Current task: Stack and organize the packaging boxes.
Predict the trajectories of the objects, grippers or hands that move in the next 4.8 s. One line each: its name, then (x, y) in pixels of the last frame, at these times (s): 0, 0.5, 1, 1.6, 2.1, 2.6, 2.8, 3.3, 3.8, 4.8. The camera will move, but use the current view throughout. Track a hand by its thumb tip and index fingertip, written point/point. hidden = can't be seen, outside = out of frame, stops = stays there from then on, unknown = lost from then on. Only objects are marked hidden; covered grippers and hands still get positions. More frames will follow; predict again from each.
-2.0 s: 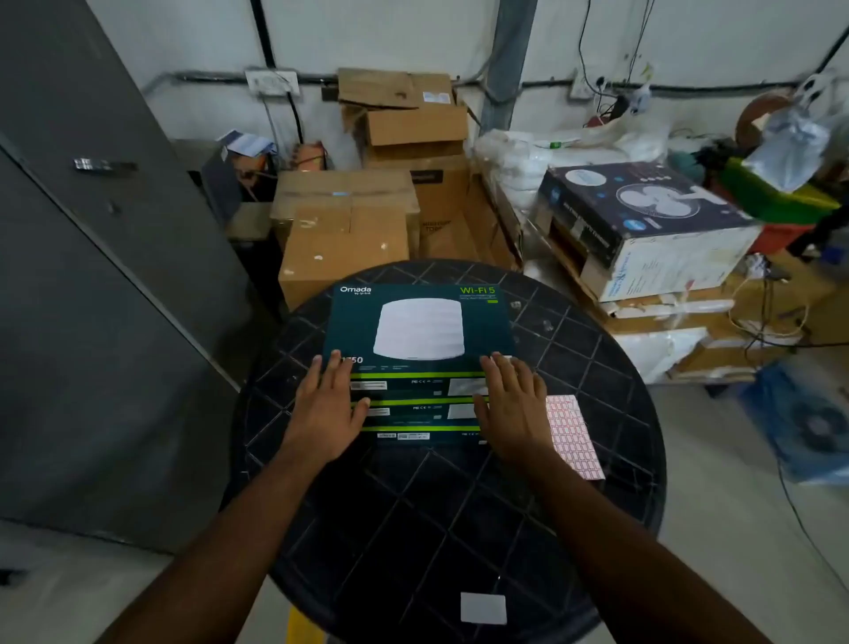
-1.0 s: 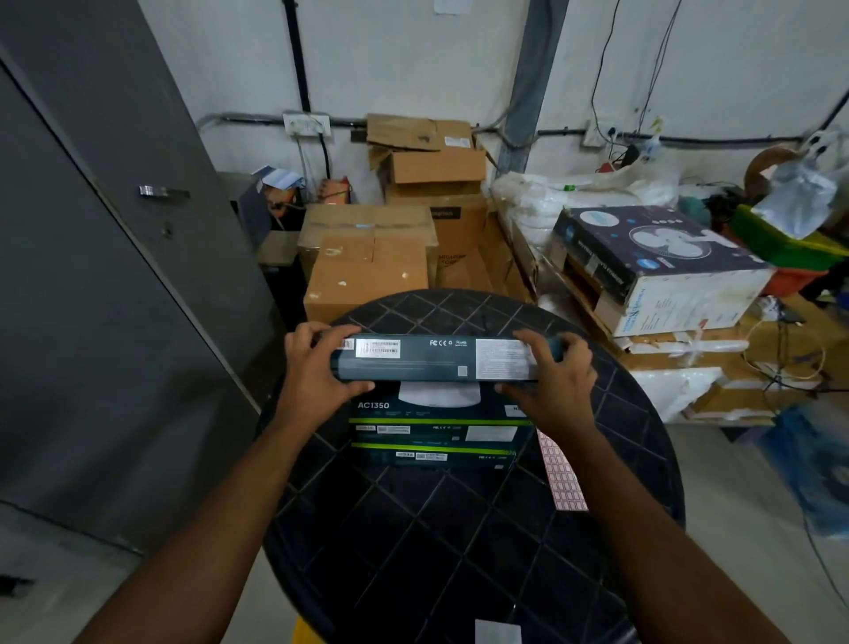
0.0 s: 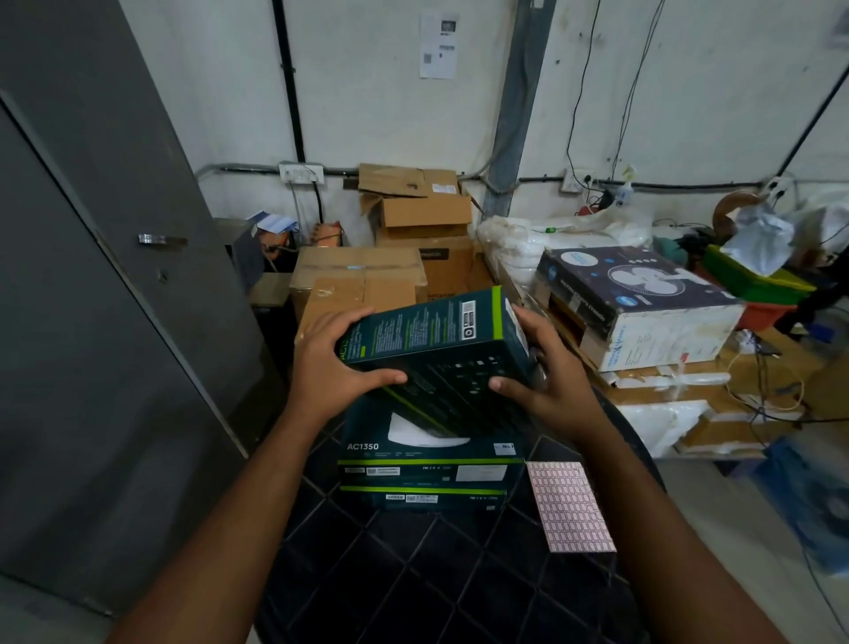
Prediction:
dark green Omada Wi-Fi box: (438, 361) (458, 373) (468, 383) (450, 491) (452, 489) (447, 493) (444, 492) (449, 478) (458, 476) (524, 466)
left hand: (404, 376)/(374, 310) (447, 365)/(435, 319) (437, 351)/(422, 311) (423, 466)/(435, 433) (441, 454)/(445, 430) (434, 451)/(432, 438) (436, 446)/(433, 436) (395, 446)/(392, 423) (387, 444)/(390, 430) (461, 436)/(468, 424)
right hand: (489, 379)/(511, 309) (482, 356)/(480, 313) (492, 353)/(474, 304) (469, 467)/(449, 424) (462, 447)/(465, 433) (445, 440)/(445, 435) (445, 435)/(446, 438) (484, 440)/(486, 422) (518, 446)/(524, 436) (545, 584)/(554, 538)

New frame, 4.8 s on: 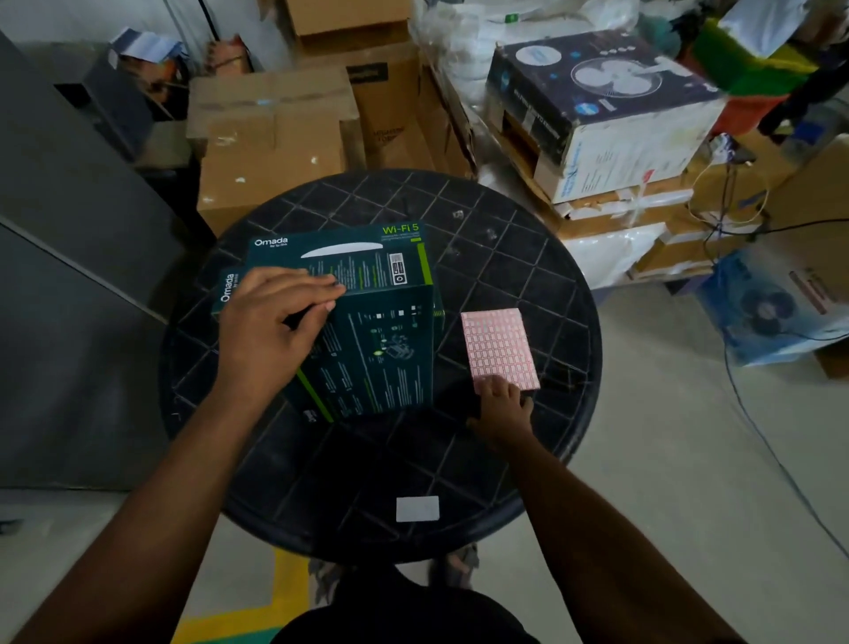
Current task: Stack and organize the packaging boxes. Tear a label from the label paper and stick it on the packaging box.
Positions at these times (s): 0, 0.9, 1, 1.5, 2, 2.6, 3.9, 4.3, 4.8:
dark green Omada Wi-Fi box: (352, 339) (354, 338) (354, 336) (349, 331) (276, 401) stops
red and white label sheet: (499, 349) (504, 378) (502, 378) (476, 263) (284, 312) (253, 341) (235, 357) (224, 364) (226, 375)
left hand: (329, 301)/(336, 286) (328, 304)/(335, 289) (328, 302)/(335, 287) (329, 285)/(340, 273) (274, 227)/(302, 227) (291, 276)/(307, 269) (281, 254)/(297, 265) stops
right hand: (467, 419)/(480, 379) (484, 406)/(533, 400) (495, 403)/(522, 401) (517, 301)/(527, 285) (402, 328)/(402, 307) (330, 256)/(334, 242) (304, 262)/(305, 250) (305, 261)/(299, 257) (298, 263)/(302, 272)

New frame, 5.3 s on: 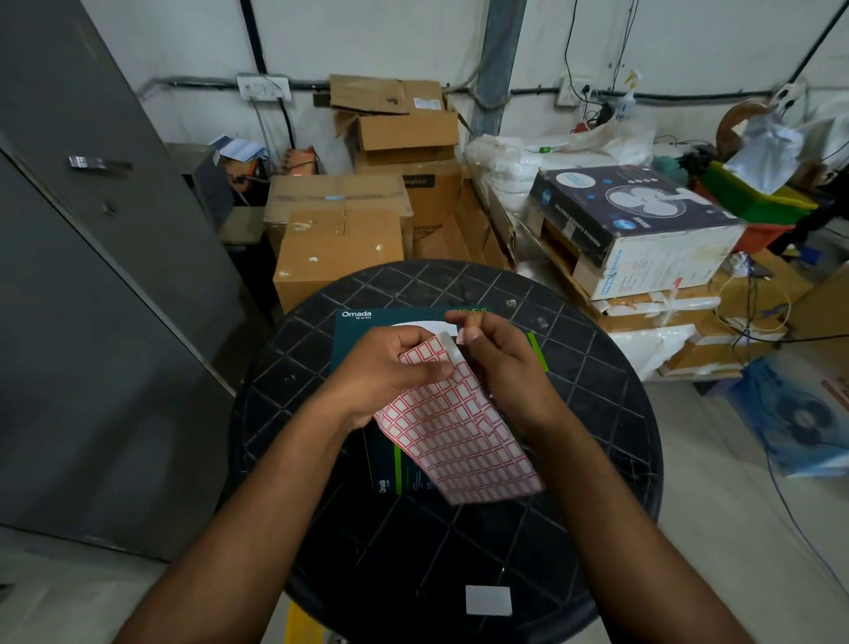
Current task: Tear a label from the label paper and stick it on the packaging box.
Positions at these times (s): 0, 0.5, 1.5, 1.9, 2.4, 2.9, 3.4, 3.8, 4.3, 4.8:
dark green Omada Wi-Fi box: (395, 462) (395, 462) (465, 410) (462, 408) (465, 407) (466, 407) (467, 405) (467, 405) (465, 406) (464, 413)
red and white label sheet: (454, 425) (459, 417) (585, 518) (576, 524) (572, 529) (567, 531) (560, 511) (567, 507) (530, 463) (530, 463)
left hand: (448, 369)/(448, 355) (455, 366)/(444, 345) (458, 344)/(459, 340) (455, 350)/(452, 337) (458, 352)/(451, 336) (459, 354)/(454, 334) (461, 353)/(456, 332) (459, 355)/(453, 333) (458, 359)/(452, 335) (453, 367)/(450, 342)
right hand: (469, 327)/(449, 326) (481, 369)/(479, 378) (594, 484)/(591, 486) (587, 491)/(584, 490) (577, 509)/(569, 498) (568, 497)/(567, 497) (567, 476)/(570, 476) (581, 479)/(581, 480) (586, 480)/(584, 473) (590, 399)/(569, 400)

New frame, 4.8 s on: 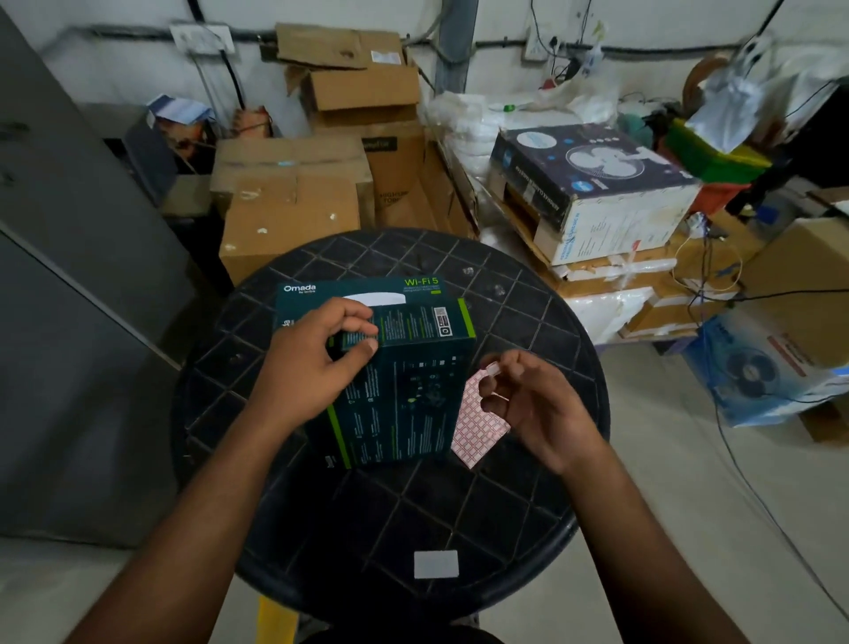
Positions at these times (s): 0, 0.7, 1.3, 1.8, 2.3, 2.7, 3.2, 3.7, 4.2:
dark green Omada Wi-Fi box: (395, 388) (356, 407) (357, 403) (358, 397) stops
small red-bordered label: (492, 369) (387, 338) (386, 353) (384, 349) (386, 344) (383, 338) stops
left hand: (374, 343)/(371, 316) (353, 366)/(366, 333) (354, 359)/(366, 322) (346, 358)/(355, 316) (362, 347)/(361, 319) stops
right hand: (506, 370)/(491, 371) (381, 356)/(394, 345) (383, 362)/(399, 341) (385, 350)/(403, 324) (388, 346)/(407, 322) (388, 338)/(398, 321) (385, 335)/(397, 318) (391, 334)/(394, 331) (385, 329)/(434, 310)

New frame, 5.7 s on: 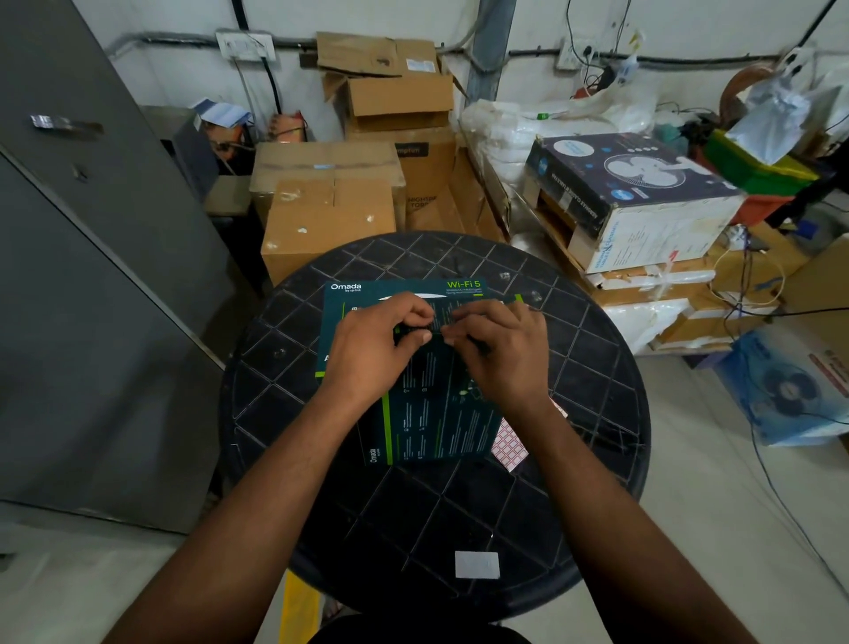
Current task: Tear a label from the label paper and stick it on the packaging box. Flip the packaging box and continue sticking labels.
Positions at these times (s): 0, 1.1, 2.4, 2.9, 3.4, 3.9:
dark green Omada Wi-Fi box: (428, 392) (432, 384) (431, 377) (442, 383) (436, 369) (441, 406)
small red-bordered label: (444, 329) (447, 327) (447, 327) (447, 327) (370, 320) hidden
left hand: (426, 334)/(427, 315) (408, 338)/(409, 324) (380, 335)/(381, 318) (463, 361)/(457, 273) (401, 338)/(396, 291) (400, 406)/(422, 333)
right hand: (450, 328)/(449, 330) (486, 333)/(480, 317) (501, 330)/(496, 315) (490, 332)/(514, 303) (495, 402)/(507, 321) (464, 413)/(447, 347)

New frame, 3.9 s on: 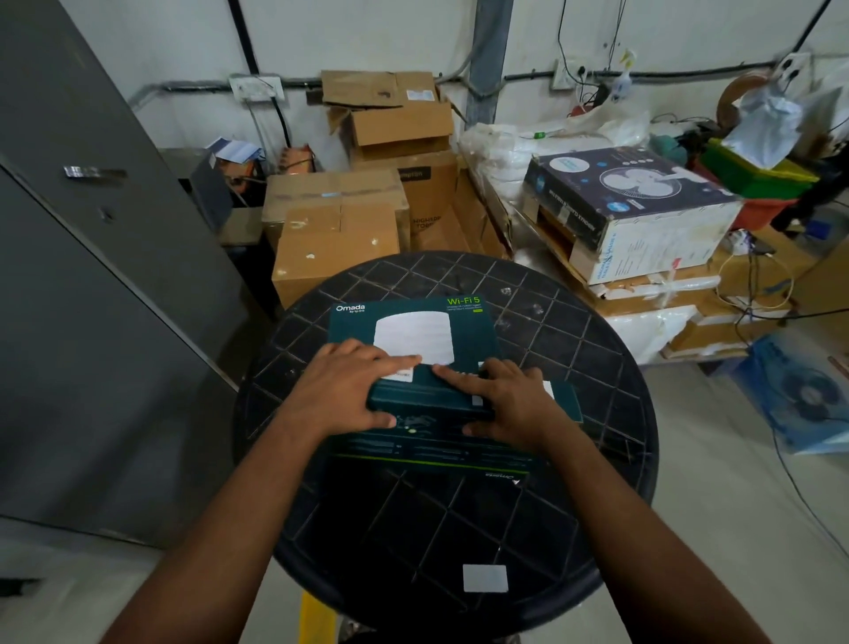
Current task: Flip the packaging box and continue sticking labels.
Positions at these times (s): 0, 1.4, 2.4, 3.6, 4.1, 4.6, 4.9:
dark green Omada Wi-Fi box: (438, 418) (423, 398) (440, 399) (459, 387) (449, 389) stops
red and white label sheet: (504, 432) (504, 432) (504, 432) (546, 420) (539, 424) (544, 415) (576, 392)
left hand: (398, 420)/(418, 349) (422, 395)/(417, 300) (408, 378)/(405, 352) (414, 380)/(398, 360) (401, 384)/(388, 362) (394, 382)/(381, 360) (408, 370)/(397, 347)
right hand: (461, 425)/(441, 361) (460, 408)/(456, 328) (545, 343)/(547, 328) (543, 438)/(566, 428) (533, 439)/(560, 424) (541, 429)/(558, 417) (567, 394)/(601, 357)

